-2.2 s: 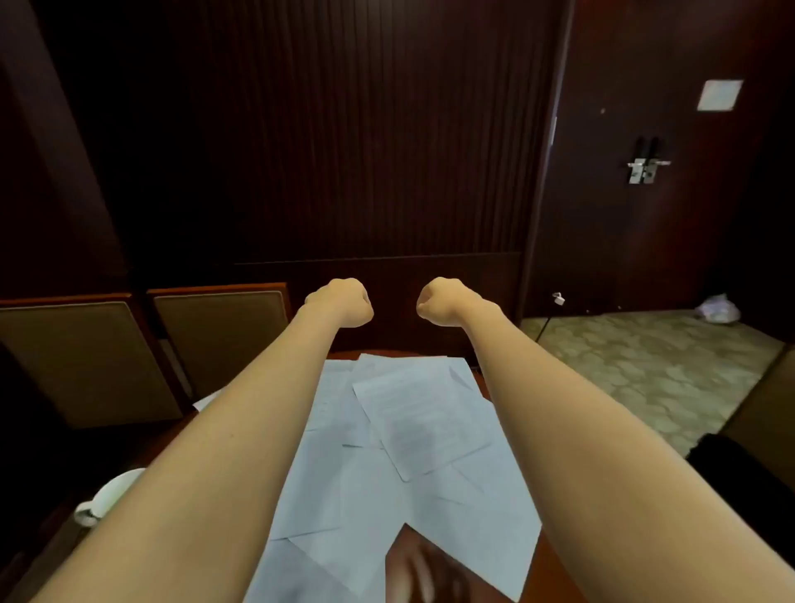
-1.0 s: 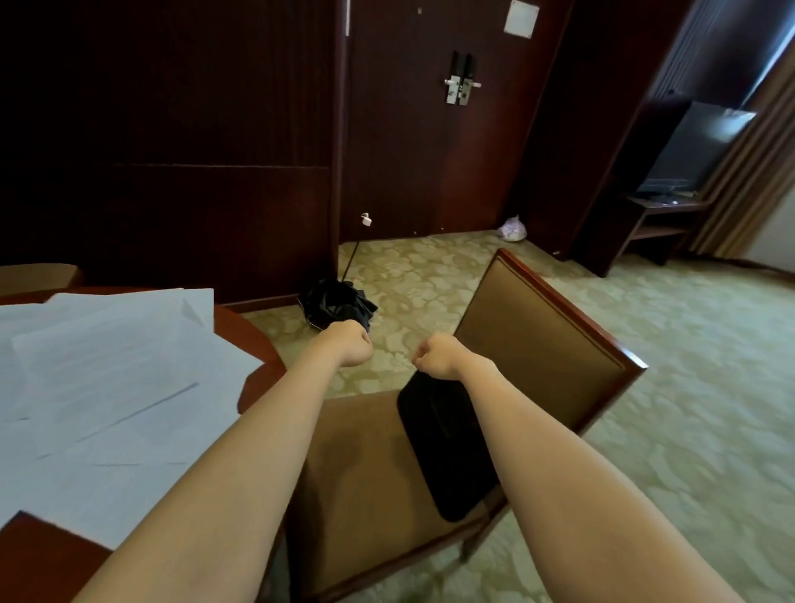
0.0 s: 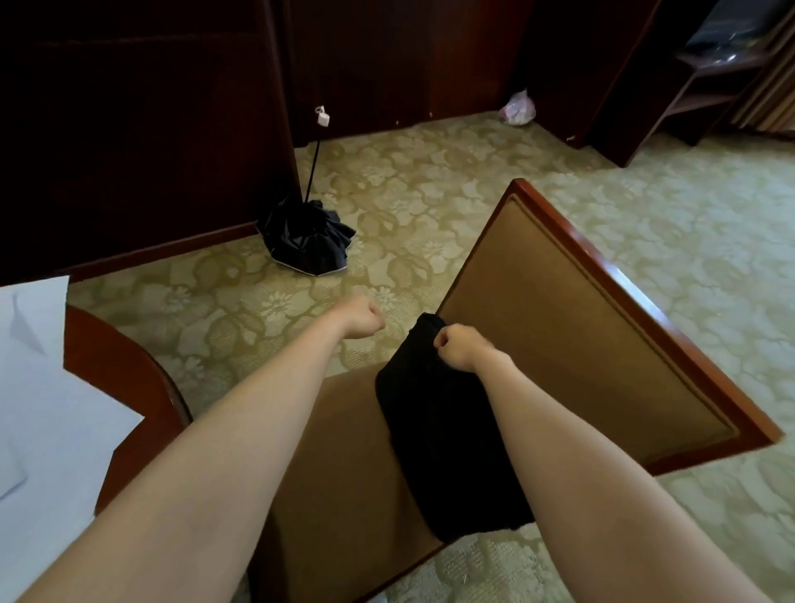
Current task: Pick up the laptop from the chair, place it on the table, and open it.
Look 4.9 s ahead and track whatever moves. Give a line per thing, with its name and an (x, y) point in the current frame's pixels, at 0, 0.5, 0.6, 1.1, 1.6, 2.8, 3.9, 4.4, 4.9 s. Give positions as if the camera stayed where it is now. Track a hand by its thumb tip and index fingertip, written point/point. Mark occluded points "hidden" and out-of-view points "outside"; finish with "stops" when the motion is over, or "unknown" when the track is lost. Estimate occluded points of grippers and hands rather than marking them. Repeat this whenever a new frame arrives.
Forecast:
black laptop bag: (447, 435) (453, 420) (453, 414) (455, 415) (464, 423) (452, 432) (459, 418) (451, 415) (460, 434)
left hand: (378, 321)/(378, 323) (394, 305)/(403, 310) (399, 311)/(406, 315) (428, 330)/(420, 332) (435, 346)/(424, 332) (454, 378)/(472, 362) (547, 483)/(541, 482) (546, 492)/(536, 488) (483, 434)/(473, 424)
right hand: (444, 348)/(434, 350) (418, 307)/(428, 309) (417, 311)/(420, 316) (417, 316)/(423, 315) (441, 318)/(445, 315) (484, 386)/(490, 391) (563, 528)/(556, 515) (539, 554)/(527, 545) (498, 448)/(485, 438)

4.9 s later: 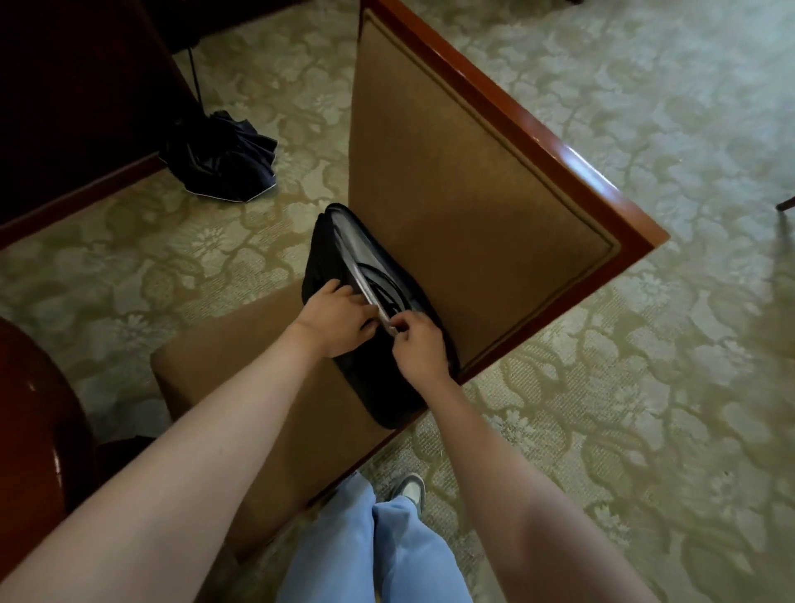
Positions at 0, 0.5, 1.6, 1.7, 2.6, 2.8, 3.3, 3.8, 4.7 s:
silver HP laptop: (370, 296) (344, 289) (356, 292) (359, 285) (306, 209) (275, 212) (181, 303) outside outside
black laptop bag: (376, 326) (376, 330) (373, 359) (373, 355) (389, 358) (388, 343) stops
left hand: (381, 318)/(377, 311) (313, 309)/(316, 299) (341, 288)/(313, 257) (349, 281)/(325, 253) (295, 256)/(289, 248) (233, 236)/(248, 245) (91, 341)/(141, 333) outside outside
right hand: (404, 330)/(392, 322) (357, 338)/(375, 319) (349, 279)/(365, 280) (352, 273)/(369, 275) (289, 148)/(315, 151) (242, 141)/(283, 130) (126, 248)/(159, 242) outside outside

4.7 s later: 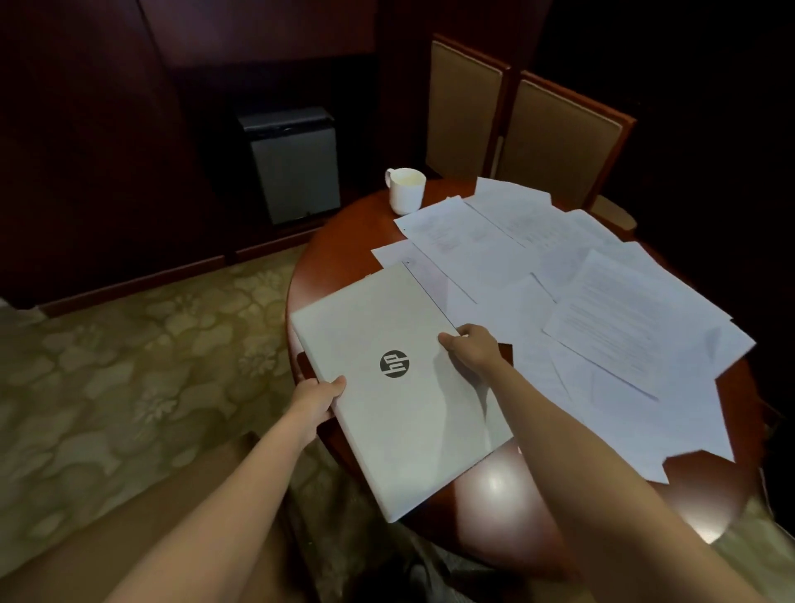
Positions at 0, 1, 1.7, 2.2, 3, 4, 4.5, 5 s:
silver HP laptop: (401, 379) (403, 363) (403, 364) (403, 364) (400, 361) (407, 360) (393, 354) (394, 352)
left hand: (343, 380)/(341, 380) (350, 362)/(344, 375) (375, 329)/(357, 318) (399, 276)/(407, 280) (393, 261)/(422, 257) (419, 266)/(417, 270) (399, 290)/(396, 294) (367, 283)/(379, 290)
right hand: (443, 335)/(454, 344) (436, 328)/(452, 342) (448, 326)/(451, 324) (439, 305)/(435, 308) (427, 280)/(434, 312) (446, 297)/(441, 312) (375, 325)/(405, 313) (340, 365)/(365, 358)

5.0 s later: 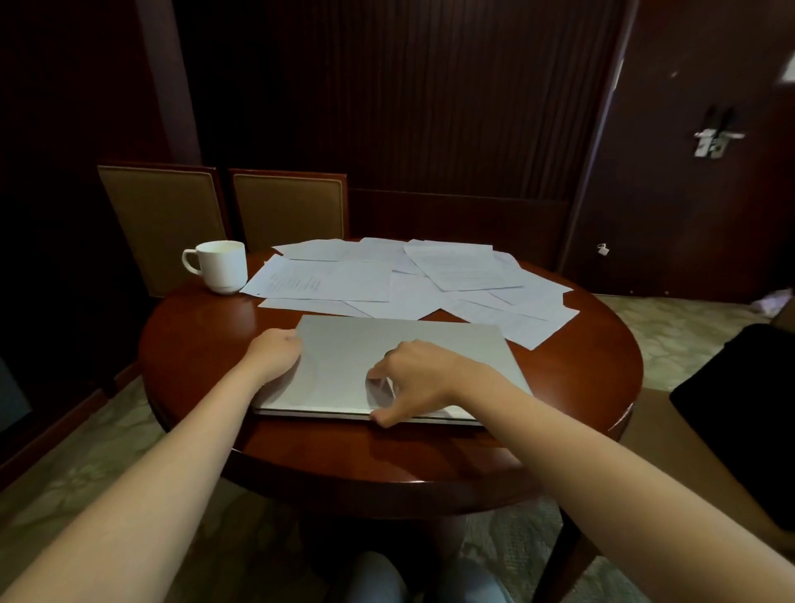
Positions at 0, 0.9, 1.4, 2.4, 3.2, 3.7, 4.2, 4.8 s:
silver HP laptop: (391, 369) (394, 341) (399, 321) stops
left hand: (292, 337)/(305, 342) (323, 329)/(327, 312) (326, 334)/(318, 313) (320, 331)/(305, 325) (314, 326)/(293, 331) (321, 330)/(291, 333) (314, 289)/(307, 298) (307, 283)/(306, 300)
right hand: (372, 412)/(383, 388) (397, 280)/(375, 253) (393, 242)/(382, 231) (393, 240)/(398, 201) (478, 343)/(486, 345) (491, 335)/(491, 342) (496, 285)/(493, 299) (495, 288)/(486, 308)

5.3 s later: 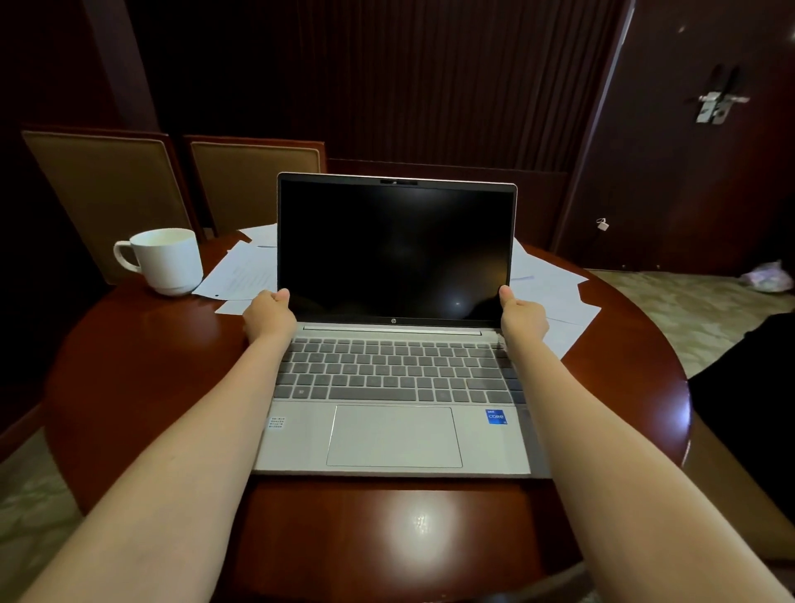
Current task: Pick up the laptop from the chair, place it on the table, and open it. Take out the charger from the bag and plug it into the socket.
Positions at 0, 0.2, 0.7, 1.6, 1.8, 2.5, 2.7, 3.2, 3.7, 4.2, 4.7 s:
black laptop bag: (752, 398) (752, 398) (752, 398) (752, 398) (752, 398) (752, 398) (752, 398) (752, 398) outside outside outside
left hand: (277, 289)/(273, 302) (289, 288)/(277, 286) (390, 302)/(398, 305) (468, 275)/(477, 289) (506, 278)/(514, 294) (721, 274)/(742, 283) outside outside outside outside (793, 345)/outside
right hand: (506, 286)/(497, 314) (513, 297)/(502, 309) (498, 307)/(488, 313) (513, 292)/(501, 300) (547, 296)/(533, 304) (766, 316)/(767, 305) outside outside outside outside (784, 408)/(780, 422)

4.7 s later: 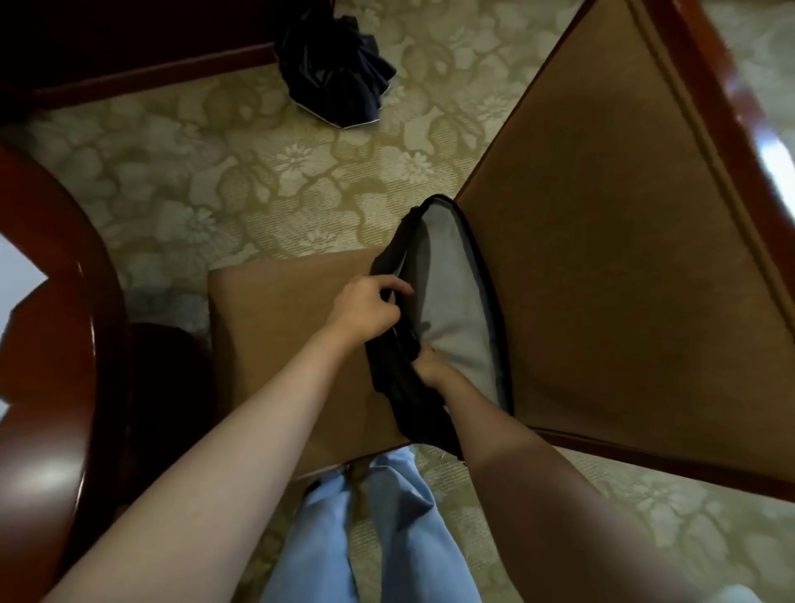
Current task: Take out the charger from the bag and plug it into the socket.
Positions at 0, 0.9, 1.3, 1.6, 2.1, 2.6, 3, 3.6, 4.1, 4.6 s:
black laptop bag: (437, 326) (456, 356) (400, 388) stops
black charger with cable: hidden (520, 281) (386, 137) (88, 213) outside outside outside outside outside outside
left hand: (380, 310)/(415, 289) (458, 284)/(444, 257) (341, 106)/(371, 139) (33, 118)/(85, 150) outside unknown
right hand: (386, 360)/(408, 346) (520, 182)/(509, 207) outside/(391, 30) outside unknown

